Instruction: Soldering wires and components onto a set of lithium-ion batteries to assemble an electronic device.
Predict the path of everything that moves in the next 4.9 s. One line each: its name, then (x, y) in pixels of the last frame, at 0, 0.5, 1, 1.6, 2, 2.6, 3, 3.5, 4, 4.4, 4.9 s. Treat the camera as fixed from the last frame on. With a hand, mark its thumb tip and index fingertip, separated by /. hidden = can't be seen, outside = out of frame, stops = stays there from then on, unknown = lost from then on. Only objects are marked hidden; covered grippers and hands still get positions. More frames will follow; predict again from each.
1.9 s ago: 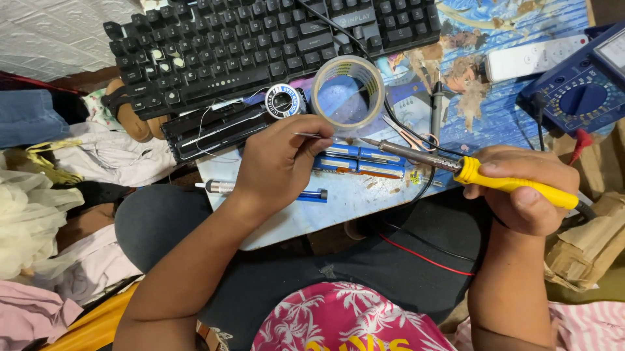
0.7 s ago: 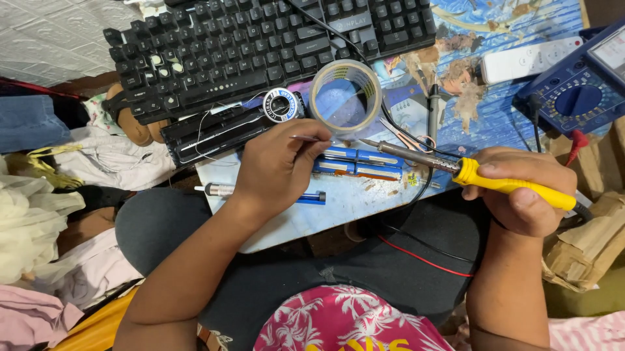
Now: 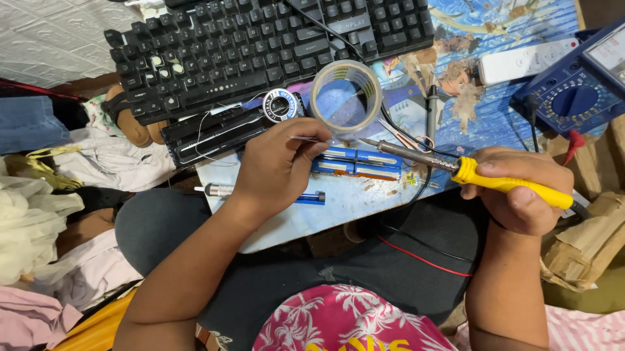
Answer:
yellow-handled soldering iron: (467, 172) (468, 172) (471, 174) (472, 173) (473, 173) (488, 174) (490, 175) (507, 136) (478, 131) (475, 138) (477, 133)
pink tweezers: (309, 138) (313, 137) (318, 134) (313, 134) (317, 136) (335, 158) (342, 157) (270, 120) (338, 143) hidden hidden
left hand: (321, 141)/(326, 137) (322, 142)/(330, 135) (325, 140)/(332, 133) (324, 138)/(330, 133) (330, 140)/(332, 131) (324, 158)/(330, 152) (325, 159)/(323, 155) (287, 126)/(299, 136) (315, 152)/(311, 146) (328, 145)/(319, 146) (315, 132)/(316, 132)
right hand: (514, 193)/(482, 167) (514, 194)/(483, 168) (517, 196)/(486, 169) (519, 197)/(488, 169) (521, 196)/(489, 169) (543, 198)/(506, 171) (544, 198)/(509, 171) (551, 189)/(537, 146) (515, 196)/(495, 147) (517, 197)/(488, 151) (520, 194)/(492, 144)

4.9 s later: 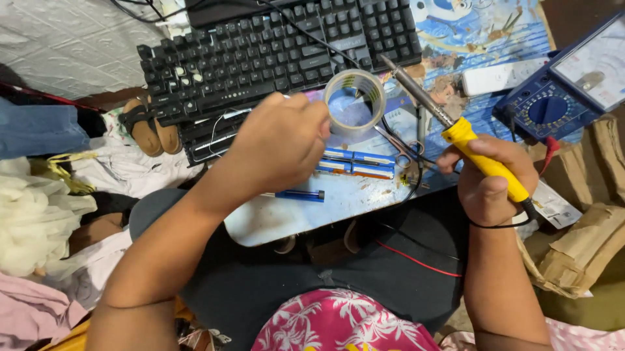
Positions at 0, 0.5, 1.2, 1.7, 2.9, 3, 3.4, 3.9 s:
yellow-handled soldering iron: (459, 134) (458, 128) (464, 136) (469, 139) (469, 134) (471, 134) (479, 113) (447, 100)
pink tweezers: hidden hidden (335, 142) (331, 126) (317, 140) (313, 137) (286, 117) (319, 131)
left hand: (317, 132)/(318, 133) (299, 122)/(309, 121) (303, 128)/(305, 142) (314, 124)/(306, 129) (310, 133)/(326, 130) (300, 131)/(327, 125) (306, 138)/(337, 130) (347, 153)/(375, 139)
right hand: (497, 185)/(473, 145) (488, 182)/(473, 143) (498, 189)/(477, 148) (504, 191)/(484, 150) (505, 188)/(483, 147) (507, 187)/(485, 146) (485, 184)/(483, 146) (397, 153)/(427, 151)

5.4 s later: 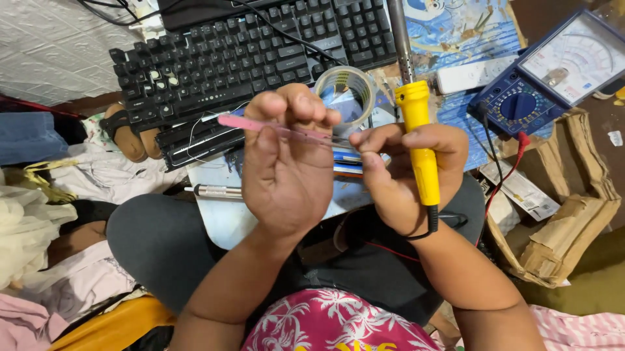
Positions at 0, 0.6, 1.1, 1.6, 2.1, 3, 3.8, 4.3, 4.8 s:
yellow-handled soldering iron: (413, 100) (446, 96) (431, 95) (429, 95) (425, 96) (423, 96) (417, 95) (421, 91) (448, 166)
pink tweezers: (283, 132) (308, 140) (303, 158) (298, 161) (295, 164) (296, 155) (292, 161) (273, 153) (263, 158)
left hand: (269, 129)/(283, 113) (334, 144)/(343, 109) (329, 161)/(330, 147) (327, 165)/(329, 146) (324, 167)/(328, 149) (323, 161)/(324, 142) (323, 163)/(324, 148) (303, 152)/(305, 141) (290, 160)/(297, 156)
right hand: (371, 156)/(415, 145) (391, 143)/(435, 139) (386, 149)/(433, 139) (387, 153)/(434, 139) (383, 153)/(430, 139) (385, 155)/(432, 136) (379, 153)/(425, 135) (397, 148)/(429, 129) (505, 229)/(473, 171)

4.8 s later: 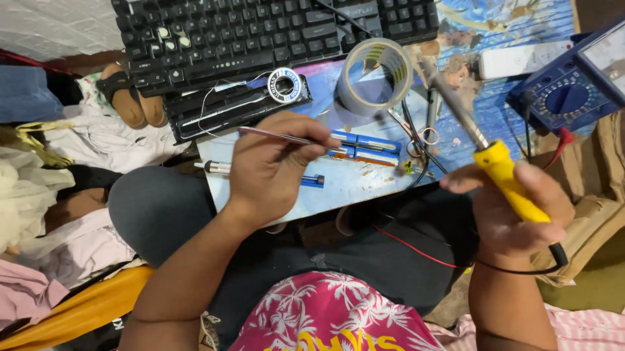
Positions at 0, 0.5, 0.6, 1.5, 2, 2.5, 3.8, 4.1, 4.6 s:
yellow-handled soldering iron: (494, 161) (448, 155) (417, 146) (422, 114) (437, 95) (437, 93) (477, 117) (430, 75) (407, 72)
pink tweezers: (291, 138) (276, 156) (274, 158) (255, 141) (299, 103) (312, 92) (308, 83) (307, 77) (306, 75)
blue lithium-ion battery pack: (347, 145) (347, 145) (347, 145) (329, 132) (347, 122) (351, 117) (345, 118) stops
left hand: (322, 143)/(328, 138) (300, 158)/(313, 156) (298, 161)/(310, 156) (280, 144)/(294, 136) (329, 107)/(342, 111) (341, 96)/(351, 98) (337, 90)/(345, 88) (332, 87)/(337, 74) (330, 85)/(331, 72)
right hand: (553, 235)/(523, 169) (425, 207)/(420, 196) (394, 186)/(397, 181) (398, 149)/(403, 154) (405, 134)/(414, 136) (406, 131)/(415, 134) (440, 154)/(460, 150) (393, 124)/(416, 113) (363, 120)/(388, 109)

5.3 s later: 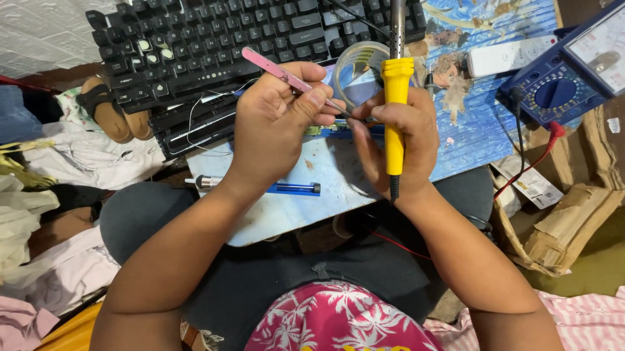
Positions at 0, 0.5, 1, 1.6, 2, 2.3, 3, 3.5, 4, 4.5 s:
yellow-handled soldering iron: (397, 77) (397, 76) (399, 75) (397, 75) (476, 117) (498, 153) (464, 154) (460, 154) stops
pink tweezers: (296, 83) (295, 83) (296, 83) (295, 83) (297, 87) (307, 94) (317, 102) stops
left hand: (322, 89)/(324, 75) (322, 92)/(324, 76) (323, 90)/(323, 75) (322, 89)/(322, 75) (325, 94)/(328, 84) (335, 100)/(340, 96) (343, 106)/(348, 103) stops
right hand: (356, 119)/(377, 115) (356, 118)/(380, 114) (356, 118)/(379, 111) (355, 119)/(380, 110) (485, 172)/(496, 135) (540, 175)/(528, 154) (502, 173)/(493, 154) (495, 172)/(487, 153) stops

